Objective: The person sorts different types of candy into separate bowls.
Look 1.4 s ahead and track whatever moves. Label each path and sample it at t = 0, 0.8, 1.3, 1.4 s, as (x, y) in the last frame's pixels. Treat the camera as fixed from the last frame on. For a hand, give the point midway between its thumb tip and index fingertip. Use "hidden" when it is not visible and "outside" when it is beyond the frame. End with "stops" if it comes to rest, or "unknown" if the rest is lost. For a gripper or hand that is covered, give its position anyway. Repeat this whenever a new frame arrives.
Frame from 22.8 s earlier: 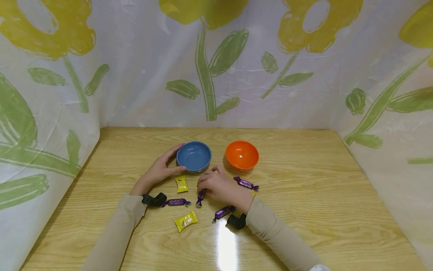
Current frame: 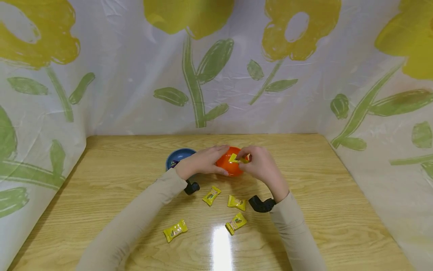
yellow wrapped candy: (237, 158) (227, 160) stops
right hand: (234, 163) (225, 163) (224, 159) (225, 159)

